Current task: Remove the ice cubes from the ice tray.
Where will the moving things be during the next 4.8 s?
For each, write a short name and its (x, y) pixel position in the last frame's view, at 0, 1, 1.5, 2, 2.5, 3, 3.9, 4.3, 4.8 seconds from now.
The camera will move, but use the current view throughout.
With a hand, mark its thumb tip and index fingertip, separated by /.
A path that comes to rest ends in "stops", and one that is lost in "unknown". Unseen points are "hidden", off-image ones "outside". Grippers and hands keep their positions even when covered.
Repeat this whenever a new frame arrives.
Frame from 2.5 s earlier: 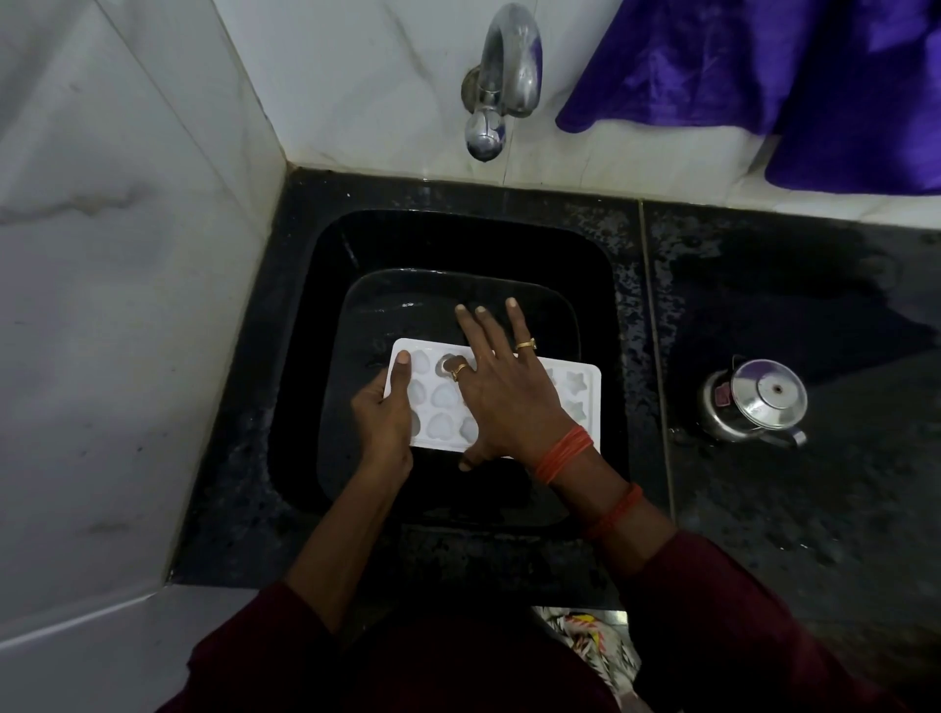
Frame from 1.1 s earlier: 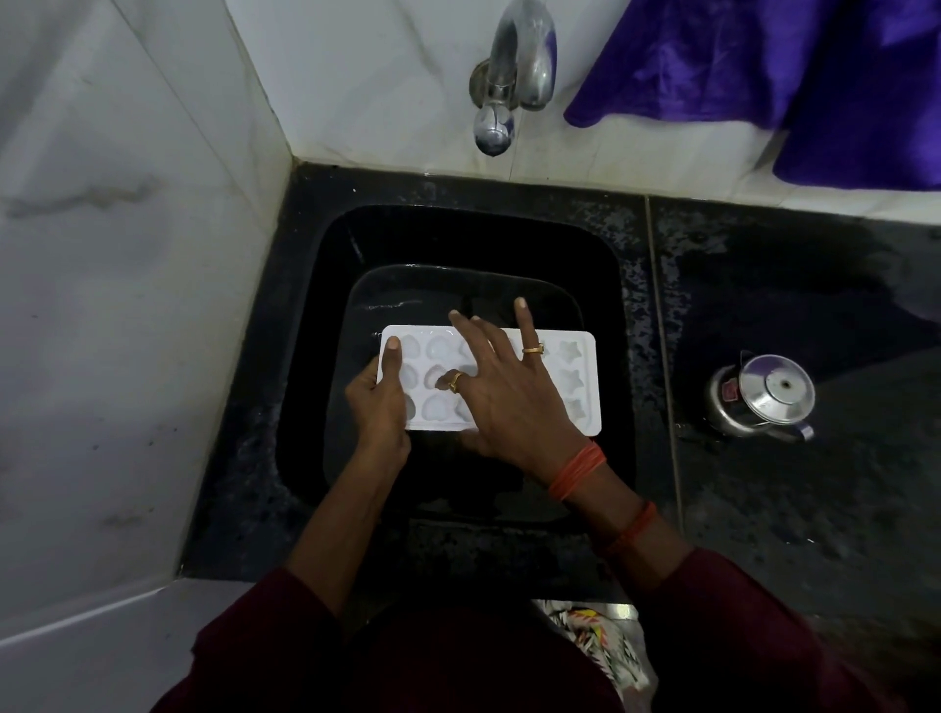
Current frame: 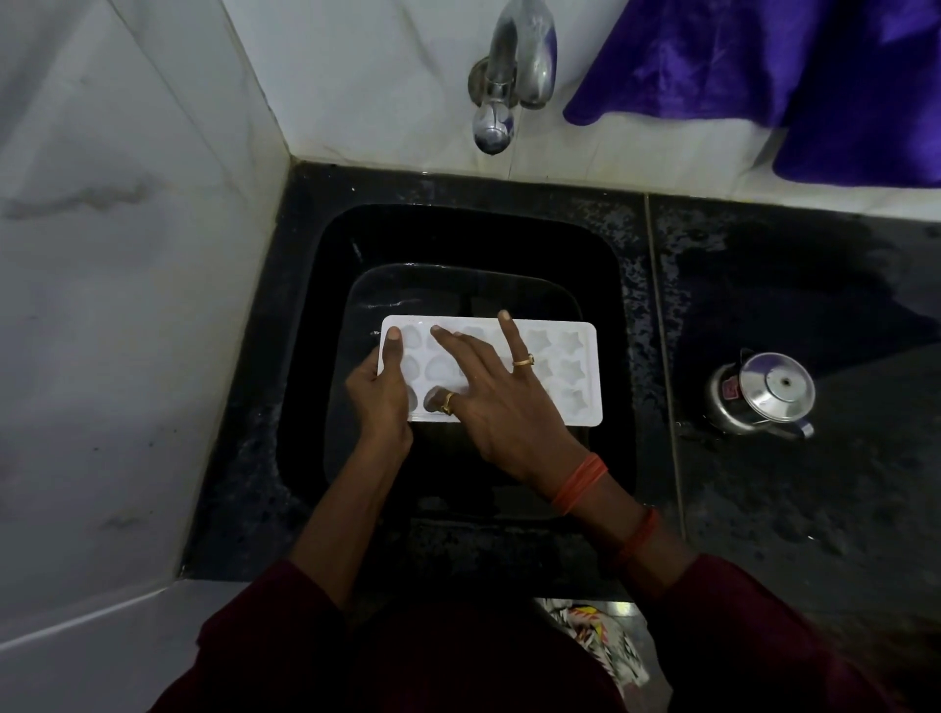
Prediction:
white plastic ice tray: (491, 370) (495, 376) (504, 382) (500, 378) (496, 373) (502, 382) (509, 389) (504, 388) (513, 396)
left hand: (397, 331)/(414, 346) (392, 347)/(410, 357) (399, 351)/(418, 362) (393, 341)/(408, 353) (392, 342)/(414, 356) (398, 349)/(419, 357) (406, 345)/(426, 355) (404, 341)/(422, 357) (412, 349)/(429, 358)
right hand: (454, 395)/(442, 395) (450, 419)/(449, 382) (443, 427)/(441, 414) (432, 413)/(429, 404) (430, 412)/(422, 397) (423, 428)/(426, 378) (417, 414)/(441, 386) (410, 425)/(429, 350) (427, 444)/(439, 348)

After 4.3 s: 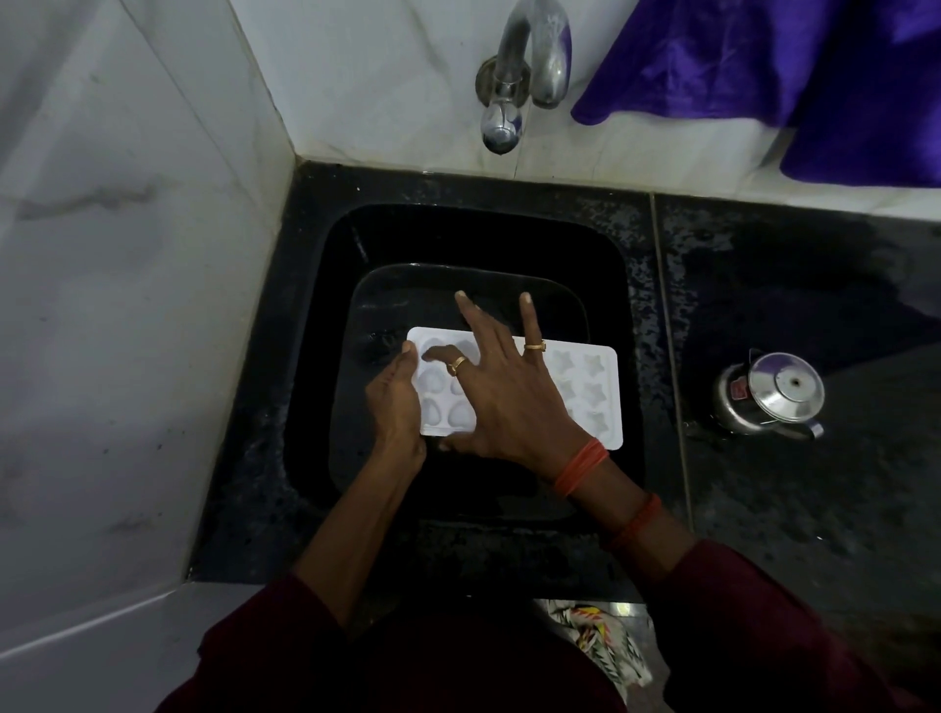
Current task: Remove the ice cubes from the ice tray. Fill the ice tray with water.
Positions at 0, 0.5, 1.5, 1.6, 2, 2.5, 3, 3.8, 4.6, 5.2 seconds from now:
white plastic ice tray: (513, 388) (522, 397) (512, 379) (510, 381) (480, 371) (487, 384) (496, 357) (483, 343) (463, 292) (461, 272)
left hand: (412, 342)/(430, 357) (421, 349)/(438, 359) (412, 339)/(433, 356) (409, 341)/(430, 355) (379, 340)/(400, 348) (406, 364)/(426, 377) (419, 328)/(454, 374) (401, 318)/(431, 332) (368, 261)/(391, 276) (370, 245)/(390, 262)
right hand: (420, 426)/(438, 350) (437, 445)/(447, 348) (431, 428)/(434, 349) (436, 424)/(442, 349) (547, 376)/(564, 325) (574, 375)/(563, 383) (580, 317)/(565, 372) (549, 327)/(545, 306) (498, 124)/(502, 144) (503, 145)/(501, 153)

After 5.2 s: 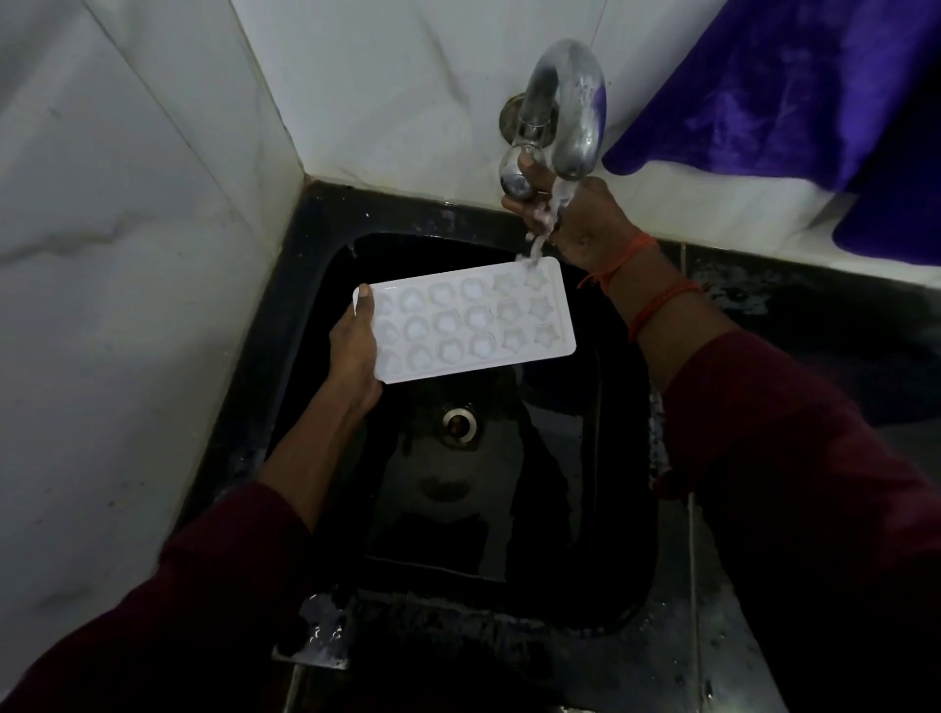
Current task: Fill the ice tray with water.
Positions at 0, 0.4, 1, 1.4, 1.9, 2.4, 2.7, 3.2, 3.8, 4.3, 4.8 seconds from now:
white plastic ice tray: (466, 319) (457, 312) (564, 345) (510, 312) (455, 336) (460, 351) (473, 410) (499, 436) (495, 412) (513, 439) (728, 611)
left hand: (369, 286)/(392, 301) (361, 283)/(385, 297) (475, 296)/(491, 311) (412, 288)/(431, 298) (356, 315)/(380, 323) (360, 315)/(393, 332) (385, 357)/(414, 377) (422, 397)/(441, 413) (417, 369)/(441, 392) (416, 393)/(453, 415) (628, 544)/(638, 548)
right hand: (523, 190)/(520, 196) (520, 194)/(515, 193) (512, 186)/(522, 182) (524, 178)/(521, 177) (532, 182)/(511, 180) (538, 290)/(516, 315) (553, 363)/(526, 383) (559, 446)/(543, 441) (563, 462)/(539, 448) (634, 462)/(603, 460) (880, 636)/(851, 618)

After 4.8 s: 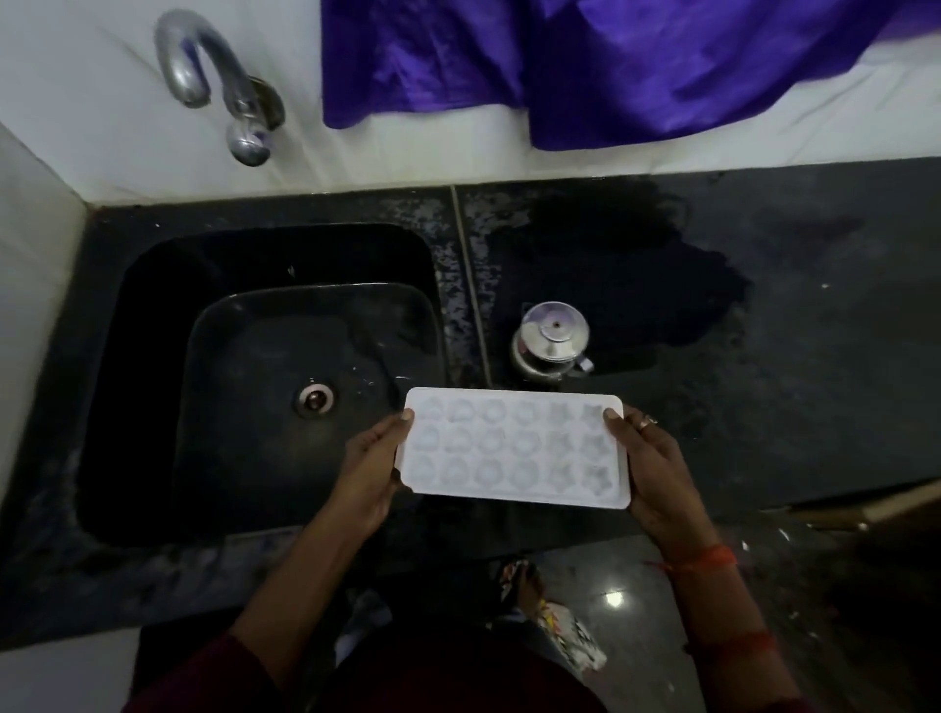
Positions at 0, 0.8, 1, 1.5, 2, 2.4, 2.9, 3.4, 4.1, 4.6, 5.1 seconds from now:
white plastic ice tray: (513, 447) (586, 426) stops
small lidded steel pot with spout: (550, 343) (550, 343) (552, 341) (566, 335) (699, 357) (738, 411) (743, 415) (748, 413) (753, 441) (759, 442) (764, 464)
left hand: (411, 415)/(428, 420) (504, 414)/(495, 419) (505, 418)/(496, 423) (502, 424)/(493, 424) (494, 427)/(493, 425) (496, 427)/(495, 424) (495, 429)/(494, 426) (494, 431)/(492, 427) (493, 431)/(492, 427) (493, 433)/(494, 429) (494, 439)/(496, 431)
right hand: (602, 415)/(589, 413) (644, 358)/(641, 354) (592, 349)/(583, 373) (604, 344)/(596, 365) (759, 365)/(743, 383) (794, 410)/(789, 429) (796, 412)/(788, 430) (807, 416)/(797, 435) (807, 443)/(805, 464) (820, 448)/(812, 473) (822, 469)/(821, 492)

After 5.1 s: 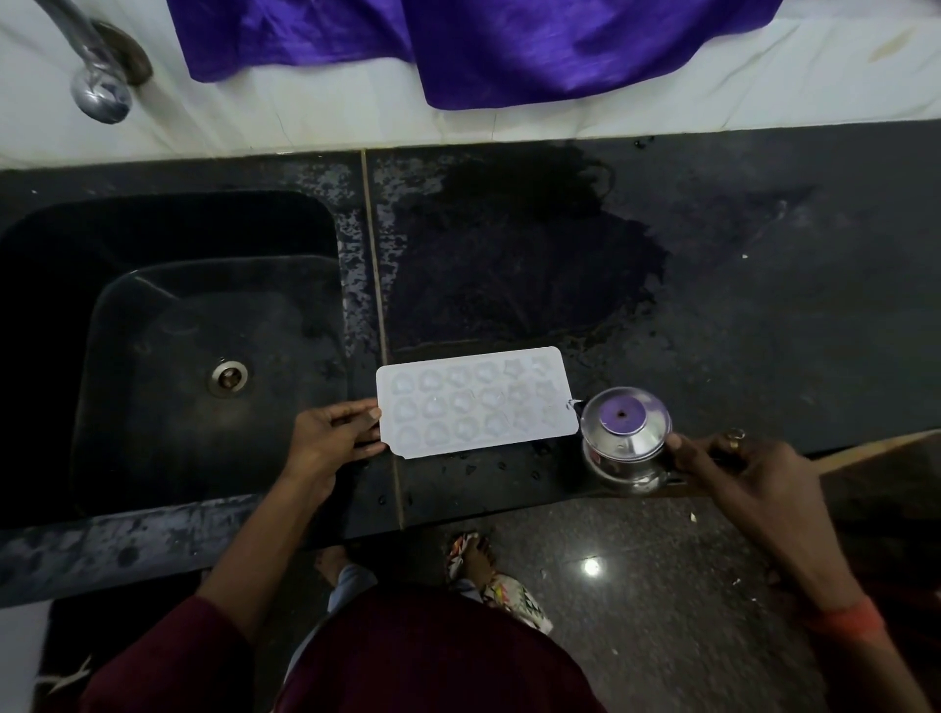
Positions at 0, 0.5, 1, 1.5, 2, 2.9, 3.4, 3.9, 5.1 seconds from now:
small lidded steel pot with spout: (625, 437) (626, 446) (622, 449) (616, 446) (602, 441) (582, 414) (585, 406) (578, 391) (556, 383)
right hand: (672, 441)/(673, 464) (671, 447)/(671, 470) (673, 450)/(667, 471) (660, 445)/(661, 469) (645, 438)/(649, 463) (624, 407)/(631, 433) (628, 399)/(629, 422) (618, 378)/(622, 399) (596, 371)/(598, 390)

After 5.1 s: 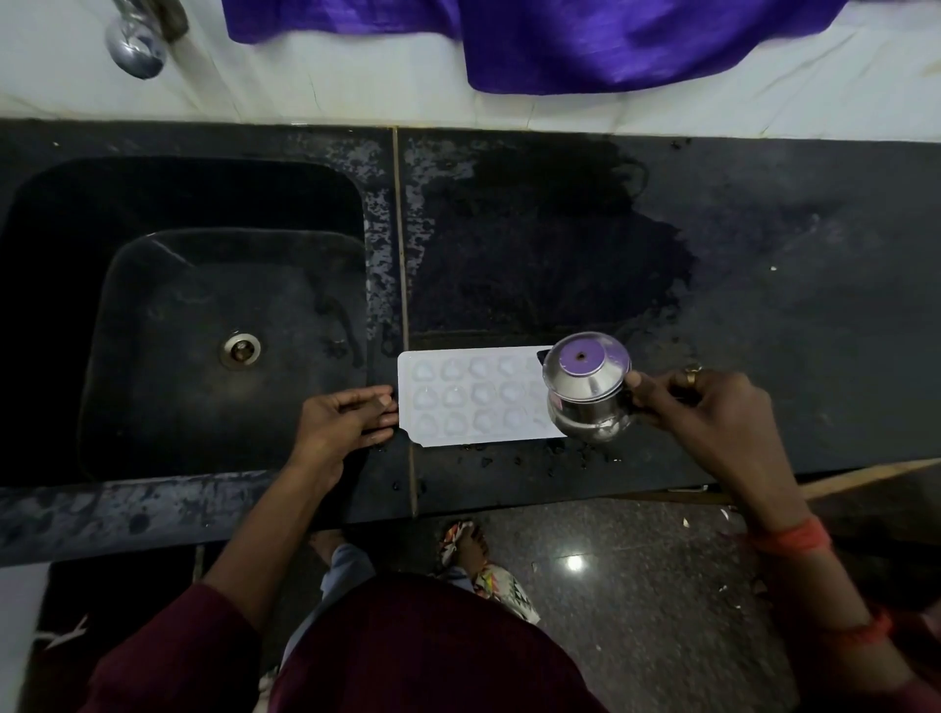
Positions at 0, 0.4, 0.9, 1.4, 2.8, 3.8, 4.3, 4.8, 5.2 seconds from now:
small lidded steel pot with spout: (588, 384) (582, 385) (580, 385) (579, 384) (587, 405) (589, 438) (586, 435) (559, 431) (557, 435)
right hand: (633, 375)/(630, 394) (623, 372)/(626, 396) (610, 380)/(622, 389) (610, 379)/(623, 390) (618, 403)/(630, 411) (620, 439)/(632, 444) (619, 439)/(628, 443) (591, 436)/(606, 438) (582, 438)/(600, 438)

